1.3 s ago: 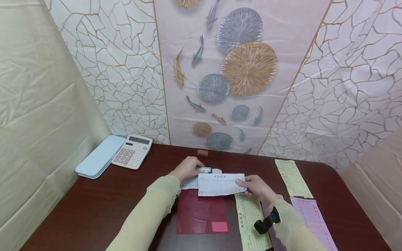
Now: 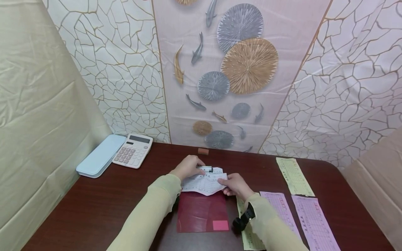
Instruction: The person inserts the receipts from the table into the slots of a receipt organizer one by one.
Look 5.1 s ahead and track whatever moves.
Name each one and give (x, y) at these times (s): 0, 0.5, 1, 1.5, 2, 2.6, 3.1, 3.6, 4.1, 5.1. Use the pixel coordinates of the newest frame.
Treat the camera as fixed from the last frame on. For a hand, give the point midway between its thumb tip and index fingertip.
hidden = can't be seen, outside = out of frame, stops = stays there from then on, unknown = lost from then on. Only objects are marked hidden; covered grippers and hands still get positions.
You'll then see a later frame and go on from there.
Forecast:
right hand: (223, 181) (220, 180) (220, 179) (219, 178) (218, 178) (218, 176) (217, 177) (217, 176) (223, 177) (278, 169)

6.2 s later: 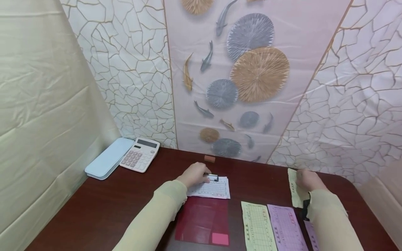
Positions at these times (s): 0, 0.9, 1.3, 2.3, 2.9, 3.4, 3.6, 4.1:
yellow receipt: (296, 188) (290, 189) (287, 188) (279, 178) (262, 180) (245, 186) (240, 189) (232, 196)
right hand: (301, 177) (302, 182) (302, 179) (299, 174) (281, 179) (266, 185) (261, 186) (252, 191)

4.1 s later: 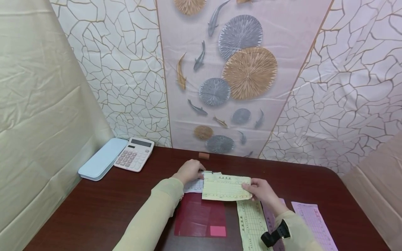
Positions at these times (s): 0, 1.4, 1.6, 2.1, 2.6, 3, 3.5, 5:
yellow receipt: (227, 188) (204, 191) (203, 190) (203, 190) (204, 186) stops
right hand: (245, 184) (222, 188) (222, 187) (222, 188) (220, 186) (218, 183) (218, 182) (238, 187)

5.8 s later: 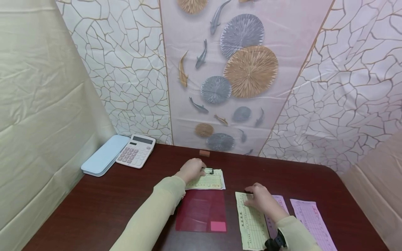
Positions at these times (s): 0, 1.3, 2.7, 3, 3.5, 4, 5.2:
yellow receipt: (252, 221) (251, 214) (234, 193) (226, 189) (215, 187) (206, 184) (203, 185)
right hand: (248, 196) (245, 189) (251, 179) (247, 181) (235, 182) (227, 182) (223, 182)

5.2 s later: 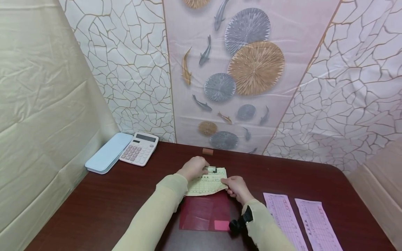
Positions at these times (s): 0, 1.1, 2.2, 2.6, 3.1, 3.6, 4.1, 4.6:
pink receipt: (285, 220) (285, 220) (285, 220) (285, 220) (285, 220) (285, 220) (296, 236) (294, 243)
right hand: (226, 181) (221, 180) (230, 182) (238, 182) (259, 187) (277, 198) (279, 200) (279, 205)

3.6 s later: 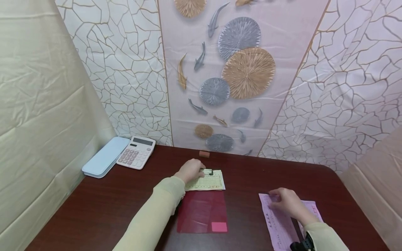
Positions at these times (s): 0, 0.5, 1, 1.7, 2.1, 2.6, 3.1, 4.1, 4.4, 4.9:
pink receipt: (278, 222) (279, 223) (276, 228) (263, 220) (259, 215) (249, 208) (232, 199) (213, 191) (207, 190) (203, 185)
right hand: (271, 198) (274, 200) (274, 205) (275, 202) (275, 201) (268, 197) (253, 192) (232, 186) (227, 185) (221, 184)

